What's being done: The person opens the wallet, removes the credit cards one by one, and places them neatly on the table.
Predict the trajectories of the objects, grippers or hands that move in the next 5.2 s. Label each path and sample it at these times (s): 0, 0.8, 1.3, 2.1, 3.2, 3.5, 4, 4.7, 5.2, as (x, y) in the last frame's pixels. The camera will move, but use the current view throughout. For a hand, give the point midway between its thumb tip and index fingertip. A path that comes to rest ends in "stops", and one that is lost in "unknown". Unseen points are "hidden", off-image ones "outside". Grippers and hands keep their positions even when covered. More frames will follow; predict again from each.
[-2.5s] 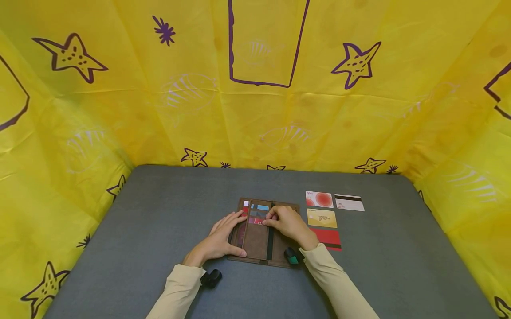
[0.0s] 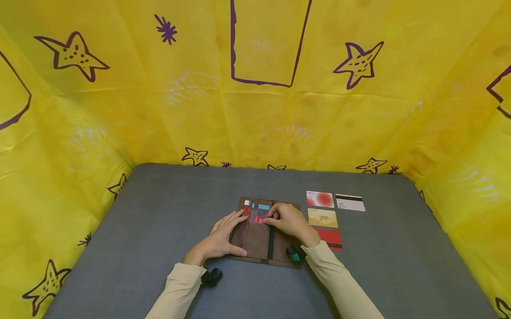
right hand: (263, 221) (261, 222) (262, 223) (263, 218) (257, 218) (256, 218) (257, 218) (258, 218) (260, 210)

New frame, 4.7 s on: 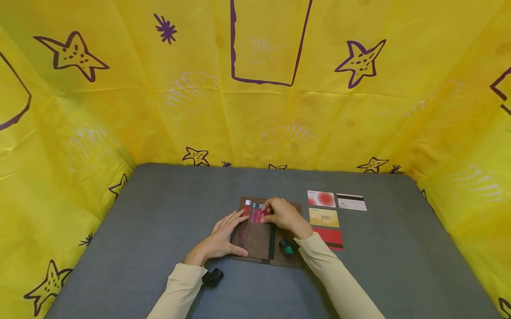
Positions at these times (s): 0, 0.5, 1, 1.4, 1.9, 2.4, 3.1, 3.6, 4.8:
red VIP card: (259, 216) (260, 213) (267, 203) (272, 204) (276, 207) (282, 210) (308, 212) (321, 216) (359, 217)
right hand: (259, 218) (261, 210) (270, 196) (273, 198) (280, 205) (288, 209) (316, 214) (330, 218) (371, 215)

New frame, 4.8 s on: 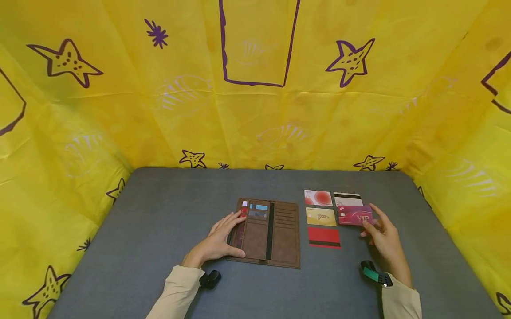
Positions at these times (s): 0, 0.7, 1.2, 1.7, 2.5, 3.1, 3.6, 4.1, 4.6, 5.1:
right hand: (366, 213) (366, 217) (365, 222) (361, 224) (359, 222) (360, 220) (361, 221) (362, 220) (362, 217) (338, 212)

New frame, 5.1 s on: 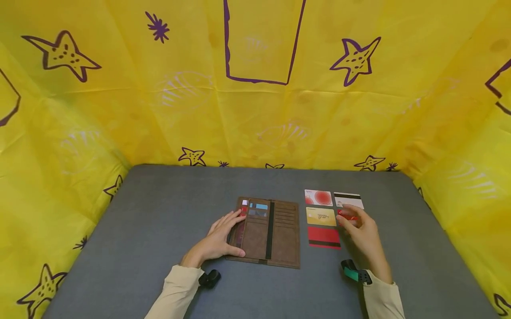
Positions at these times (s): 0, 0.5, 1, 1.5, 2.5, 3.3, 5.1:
right hand: (339, 212) (309, 214) (290, 213) (274, 214) (262, 216) (261, 216) (259, 211)

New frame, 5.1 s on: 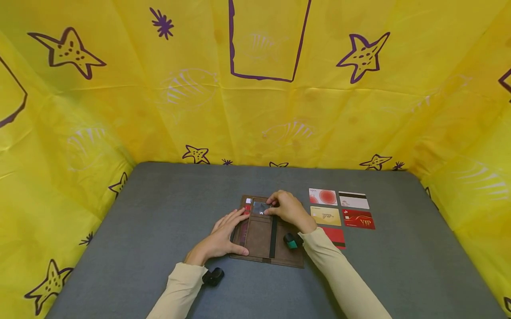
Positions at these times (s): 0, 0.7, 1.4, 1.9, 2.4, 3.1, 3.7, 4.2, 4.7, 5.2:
dark gray VIP card: (260, 209) (261, 208) (261, 207) (266, 202) (273, 199) (281, 204) (291, 205) (303, 210) (319, 215) (339, 226)
right hand: (262, 210) (263, 209) (261, 208) (265, 197) (274, 191) (283, 205) (293, 208) (306, 214) (323, 221) (344, 231)

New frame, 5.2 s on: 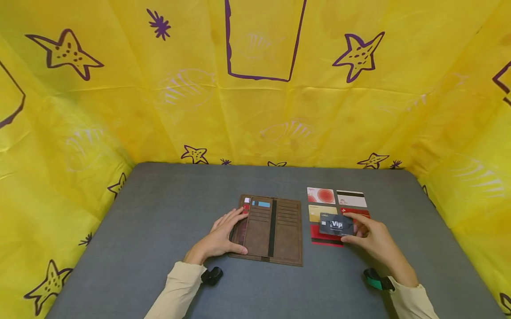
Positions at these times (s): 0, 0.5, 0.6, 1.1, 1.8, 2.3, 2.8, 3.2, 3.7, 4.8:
dark gray VIP card: (336, 224) (349, 231) (351, 232) (362, 236) (362, 237) (361, 237) (361, 237) (360, 237) (365, 237) (365, 237)
right hand: (341, 229) (353, 235) (356, 237) (368, 241) (368, 242) (368, 241) (368, 241) (367, 241) (362, 232) (309, 210)

